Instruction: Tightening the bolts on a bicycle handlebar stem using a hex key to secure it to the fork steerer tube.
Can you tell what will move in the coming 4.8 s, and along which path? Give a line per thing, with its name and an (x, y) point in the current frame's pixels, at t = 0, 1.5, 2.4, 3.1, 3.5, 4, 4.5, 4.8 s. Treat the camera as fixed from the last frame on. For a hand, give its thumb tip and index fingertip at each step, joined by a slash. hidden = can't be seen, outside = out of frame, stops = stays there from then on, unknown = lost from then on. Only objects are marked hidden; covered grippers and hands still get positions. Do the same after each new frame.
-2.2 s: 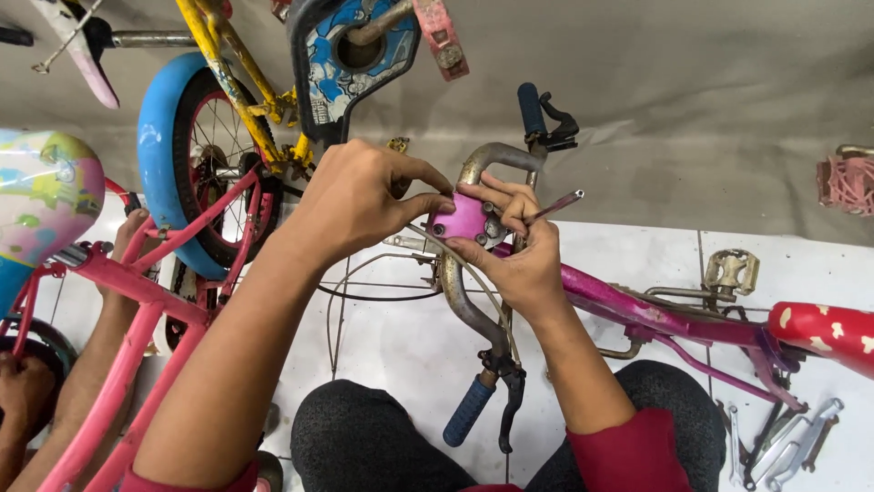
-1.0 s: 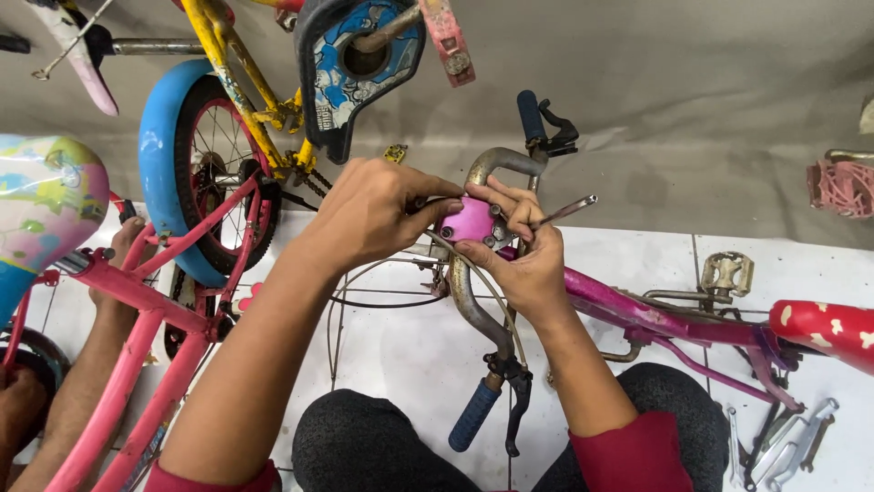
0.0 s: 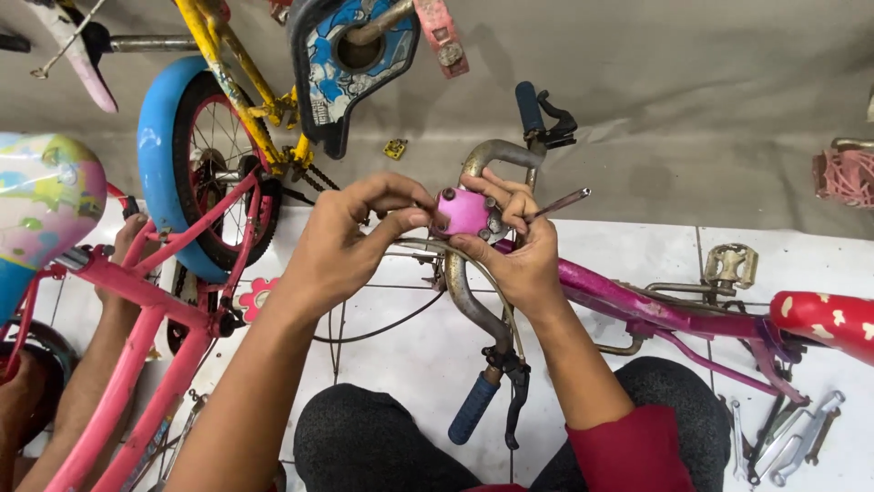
metal hex key: (553, 206) (541, 211) (541, 217) (546, 214) (539, 215) (541, 219) (537, 209) (531, 209)
gray brake cable: (410, 239) (410, 239) (410, 239) (410, 239) (391, 276) (399, 362) (373, 289) (373, 289)
left hand: (430, 214)/(437, 201) (445, 235)/(448, 214) (429, 231)/(441, 228) (437, 241)/(443, 229) (414, 247)/(414, 243) (371, 354)/(407, 312) (449, 200)/(459, 199) (447, 206)/(461, 195)

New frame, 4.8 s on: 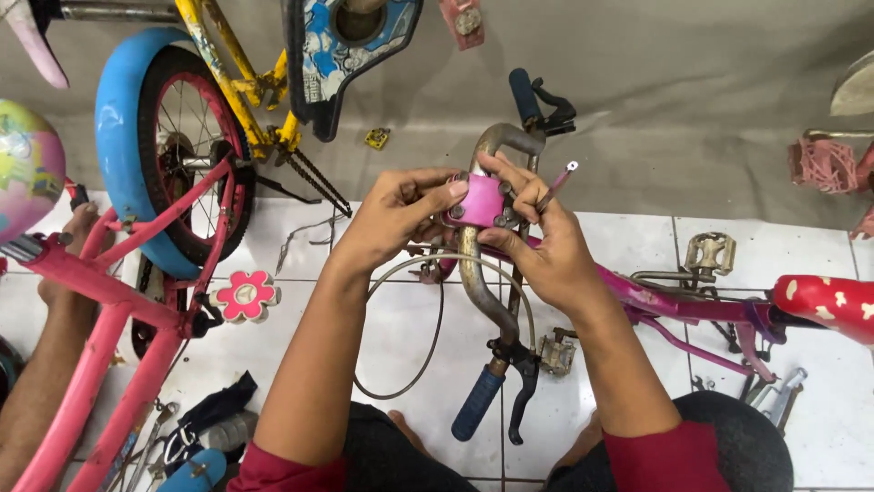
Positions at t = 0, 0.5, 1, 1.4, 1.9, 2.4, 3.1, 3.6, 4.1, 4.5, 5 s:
metal hex key: (553, 189) (569, 185) (605, 173) (558, 185) (524, 223) (511, 218) (525, 167) (534, 106) (476, 86) (468, 68) (447, 35)
bicycle handlebar with pink stem clamp: (477, 204) (480, 204) (479, 207) (480, 208) (483, 208) (475, 207) (471, 208) (463, 209) (459, 217) (459, 219) (454, 225)
left hand: (458, 188)/(469, 177) (473, 186)/(468, 204) (472, 192)/(464, 213) (470, 193)/(462, 212) (470, 194)/(463, 214) (461, 191)/(457, 216) (453, 194)/(441, 215) (446, 191)/(452, 205) (445, 191)/(452, 206) (446, 190)/(448, 208) (442, 187)/(440, 203)
right hand: (476, 232)/(526, 229) (482, 231)/(533, 231) (605, 200)/(570, 235) (577, 223)/(555, 222) (574, 236)/(564, 225) (566, 217)/(562, 203) (574, 209)/(565, 159) (507, 144)/(494, 115) (472, 125)/(458, 100) (462, 117)/(452, 105) (453, 105)/(432, 75)

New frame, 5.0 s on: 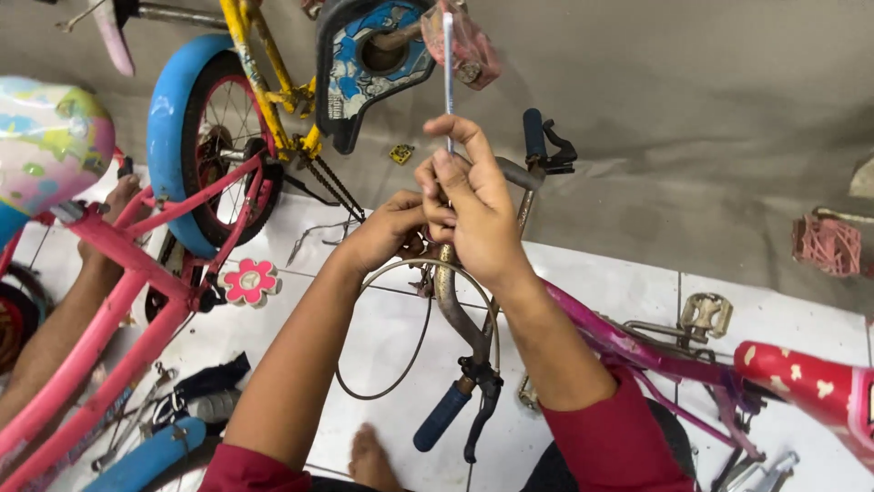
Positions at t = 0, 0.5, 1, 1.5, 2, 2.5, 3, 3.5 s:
metal hex key: (449, 96) (421, 92) (383, 109) (458, 158) (395, 215) (370, 302) (329, 240) (586, 325)
bicycle handlebar with pink stem clamp: (445, 246) (473, 213) (484, 206) (469, 206) (466, 225) (472, 227) (468, 230) (472, 218)
left hand: (440, 211)/(437, 224) (441, 216)/(440, 217) (444, 223)/(453, 218) (464, 199)/(460, 214) (459, 207)/(451, 228) (454, 215)/(454, 233) (443, 217)/(455, 232) (462, 191)/(473, 227)
right hand: (445, 151)/(433, 124) (431, 155)/(429, 112) (437, 131)/(426, 118) (491, 175)/(482, 146) (464, 191)/(452, 190) (450, 217)/(444, 208) (435, 216)/(438, 194) (612, 316)/(595, 287)

